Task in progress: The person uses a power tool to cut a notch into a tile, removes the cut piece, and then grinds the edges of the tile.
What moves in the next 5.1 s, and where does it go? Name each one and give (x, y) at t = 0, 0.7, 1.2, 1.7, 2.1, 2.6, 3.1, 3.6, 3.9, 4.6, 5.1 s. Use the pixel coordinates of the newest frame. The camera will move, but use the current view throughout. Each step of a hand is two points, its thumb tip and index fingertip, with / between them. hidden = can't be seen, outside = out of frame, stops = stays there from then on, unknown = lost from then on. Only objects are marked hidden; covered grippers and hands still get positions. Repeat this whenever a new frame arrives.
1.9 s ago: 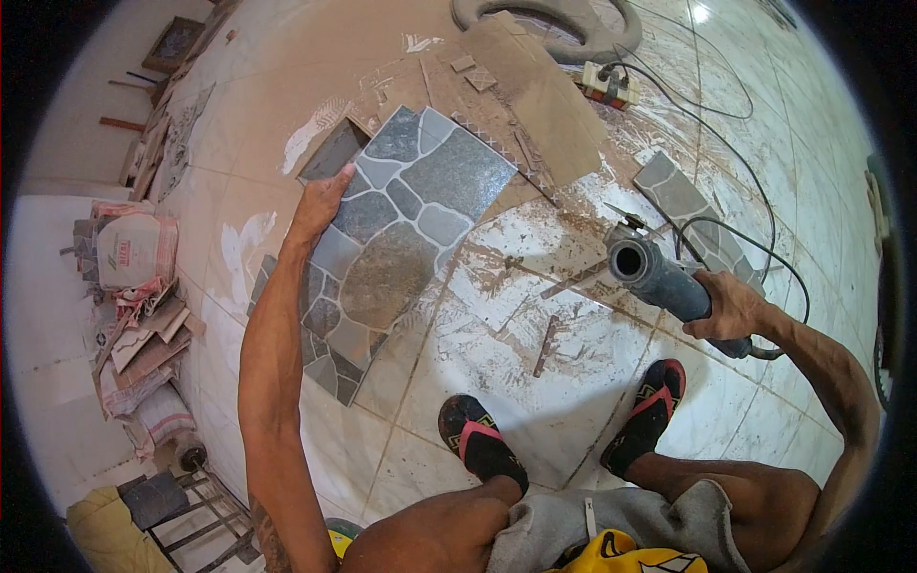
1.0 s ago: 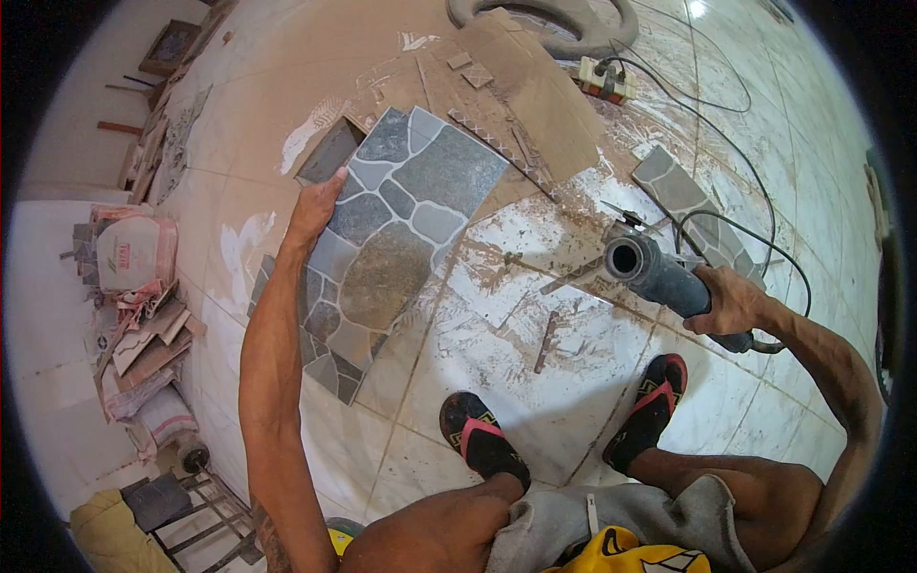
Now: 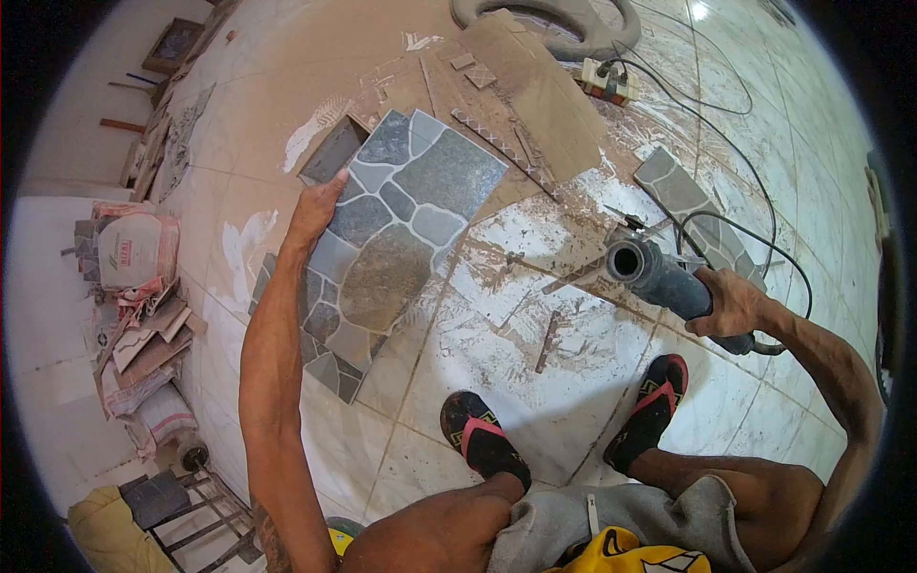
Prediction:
gray stone-pattern tile: (396, 226) (395, 226) (393, 226) (362, 178) (337, 163) (351, 184) (358, 186) (343, 209) stops
corded angle grinder: (673, 285) (673, 286) (674, 285) (667, 278) (672, 280) (670, 281) (661, 277) (633, 265) (555, 262) (507, 273) (454, 323)
left hand: (345, 172)/(353, 195) (343, 173)/(353, 197) (328, 179)/(340, 200) (295, 197)/(319, 191) (334, 202)/(332, 193) (358, 212)/(356, 204) (371, 213)/(379, 203) (392, 229)/(415, 225) (440, 330)/(429, 312) (451, 317)/(402, 278) (419, 356)/(375, 334)
right hand: (697, 332)/(696, 295) (696, 332)/(697, 295) (697, 330)/(695, 294) (694, 327)/(696, 290) (698, 332)/(700, 293) (695, 330)/(696, 287) (685, 328)/(687, 289) (660, 320)/(655, 266) (586, 323)/(587, 262) (532, 325)/(541, 281) (481, 366)/(489, 323)

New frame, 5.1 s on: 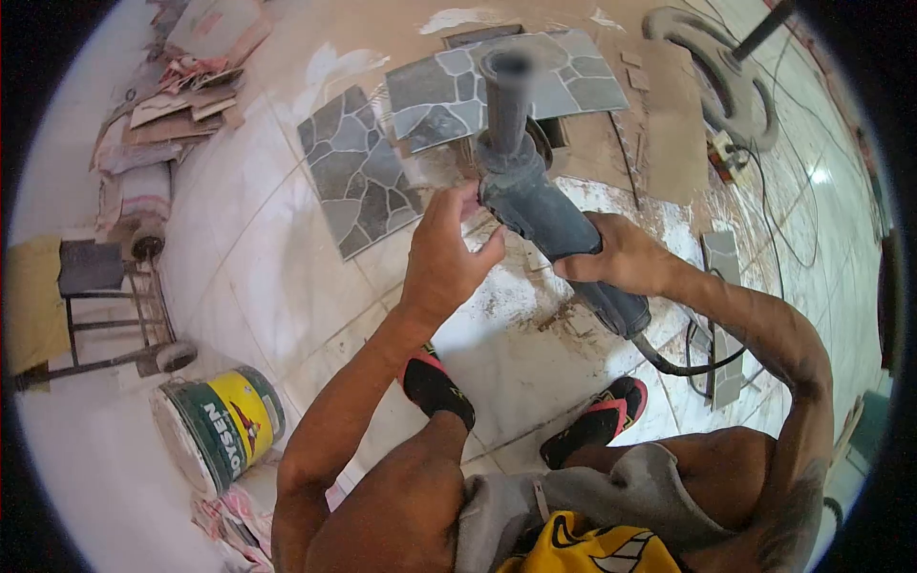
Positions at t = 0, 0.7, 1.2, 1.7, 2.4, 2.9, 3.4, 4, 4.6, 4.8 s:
corded angle grinder: (552, 223) (549, 223) (367, 125) (361, 104) (355, 95) (334, 67) (346, 117) (350, 121) (364, 97) (369, 95)
left hand: (500, 232)/(478, 186) (497, 217)/(473, 176) (341, 130)/(348, 128) (372, 92)/(378, 104) (296, 98)/(293, 70) (270, 85)/(257, 45) (305, 119)/(301, 88) (315, 125)/(310, 91) (339, 104)/(346, 110) (367, 84)/(376, 101)
right hand: (562, 270)/(570, 246) (551, 272)/(569, 249) (356, 173)/(403, 155) (349, 144)/(390, 132) (334, 154)/(380, 149) (322, 140)/(370, 132) (330, 159)/(372, 143) (337, 161)/(378, 152) (348, 136)/(394, 126) (351, 131)/(396, 122)

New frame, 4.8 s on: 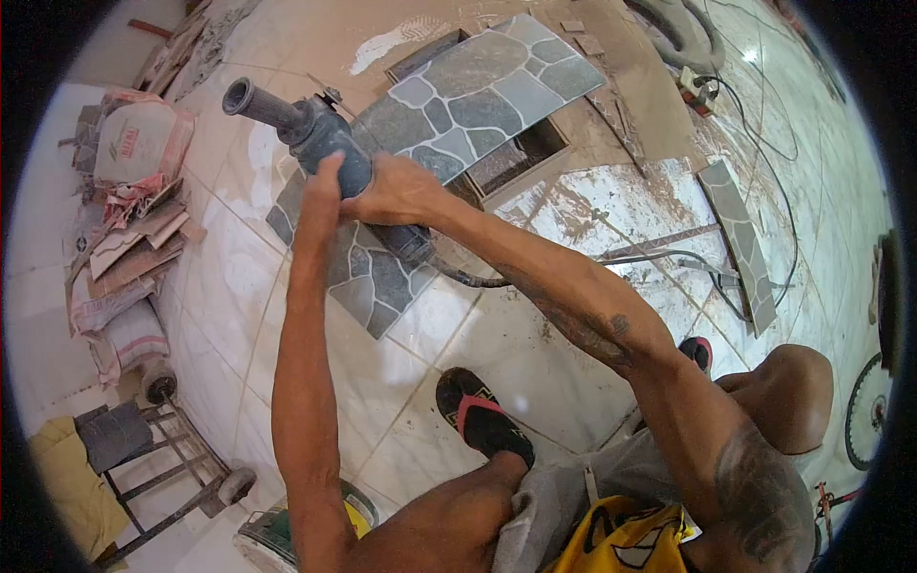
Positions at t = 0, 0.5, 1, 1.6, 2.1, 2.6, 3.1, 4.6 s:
left hand: (336, 153)/(354, 168) (361, 153)/(363, 176) stops
right hand: (345, 215)/(384, 183) (347, 197)/(370, 182) (345, 189)/(365, 174) (339, 188)/(363, 174) (340, 188)/(366, 177) (339, 190)/(366, 177) stops

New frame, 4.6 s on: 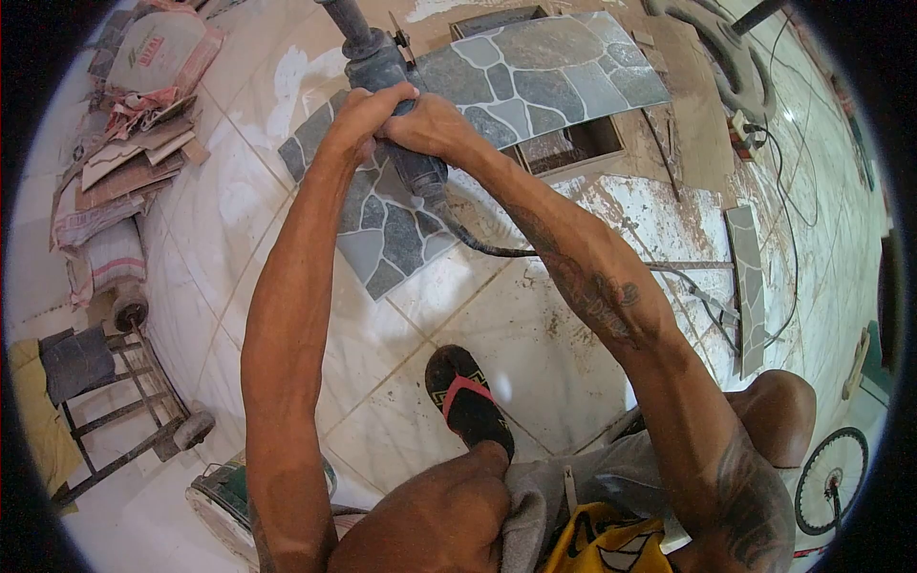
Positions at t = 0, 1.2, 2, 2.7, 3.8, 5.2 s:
corded angle grinder: (393, 106) (394, 108) (394, 110) (397, 115) (400, 123) (405, 126)
left hand: (411, 91)/(406, 106) (412, 96)/(408, 109) (417, 96)/(412, 108) (418, 101)/(414, 114) (422, 108)/(417, 122) (428, 113)/(421, 128)
right hand: (376, 129)/(413, 125) (382, 131)/(411, 133) (385, 134)/(412, 133) (388, 138)/(413, 136) (395, 146)/(419, 147) (407, 154)/(424, 155)

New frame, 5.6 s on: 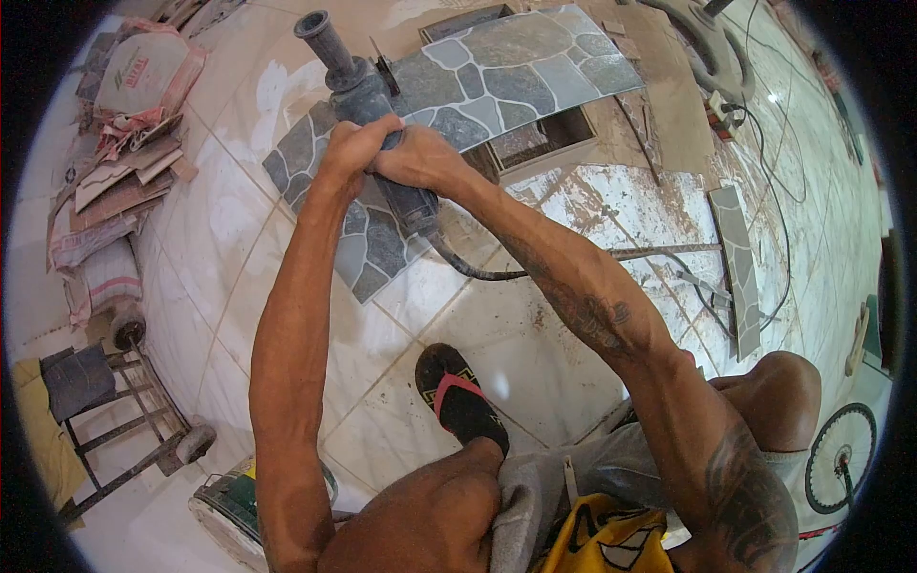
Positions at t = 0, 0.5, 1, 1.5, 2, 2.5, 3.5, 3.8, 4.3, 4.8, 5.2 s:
corded angle grinder: (378, 133) (379, 137) (381, 139) (381, 142) (384, 147) (387, 150) (389, 156) (390, 157) (391, 159) stops
left hand: (399, 120)/(394, 136) (400, 126)/(396, 141) (401, 126)/(401, 145) (405, 132)/(401, 148) (408, 136)/(405, 152) (408, 139)/(406, 154) (410, 146)/(409, 159) (412, 148)/(409, 162) (415, 151)/(414, 168) stops
right hand: (379, 161)/(399, 159) (379, 165)/(399, 164) (378, 170)/(402, 167) (384, 174)/(404, 170) (389, 178)/(409, 174) (391, 183)/(411, 180) (394, 187)/(418, 185) (391, 191)/(414, 185) (389, 195)/(415, 187) (398, 196)/(417, 192) (400, 195)/(419, 192)

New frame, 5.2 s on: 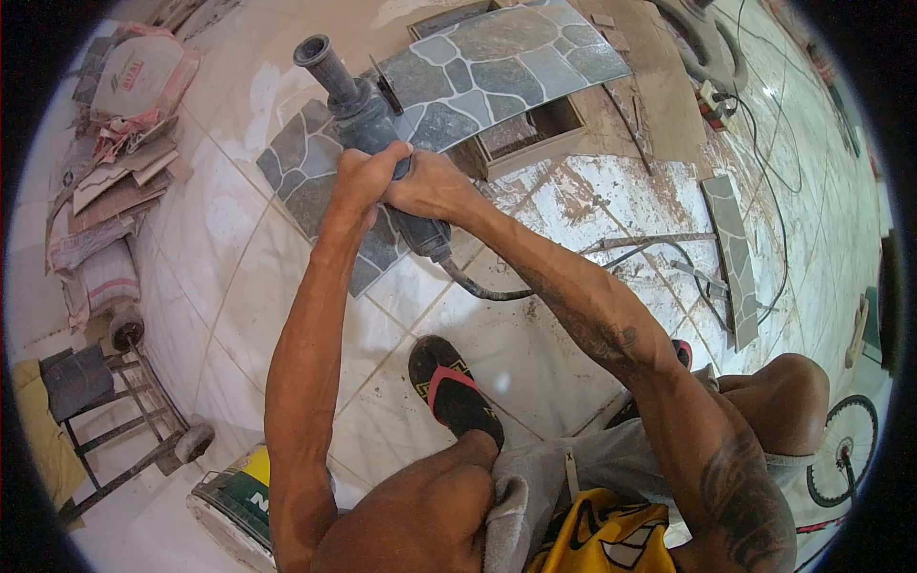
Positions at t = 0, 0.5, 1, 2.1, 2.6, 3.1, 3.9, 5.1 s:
corded angle grinder: (383, 156) (384, 157) (386, 160) (390, 167) (392, 169) (393, 172) (394, 175) (397, 181)
left hand: (406, 145)/(406, 157) (408, 147)/(406, 160) (408, 151)/(409, 162) (412, 160)/(412, 170) (412, 163)/(412, 172) (415, 164)/(414, 170) (416, 170)/(418, 180) (421, 174)/(421, 180)
right hand: (388, 186)/(408, 184) (391, 187)/(408, 184) (395, 190)/(411, 187) (402, 202)/(417, 199) (405, 204)/(419, 200) (404, 204)/(416, 199) (403, 209)/(421, 204) (405, 216)/(425, 210)

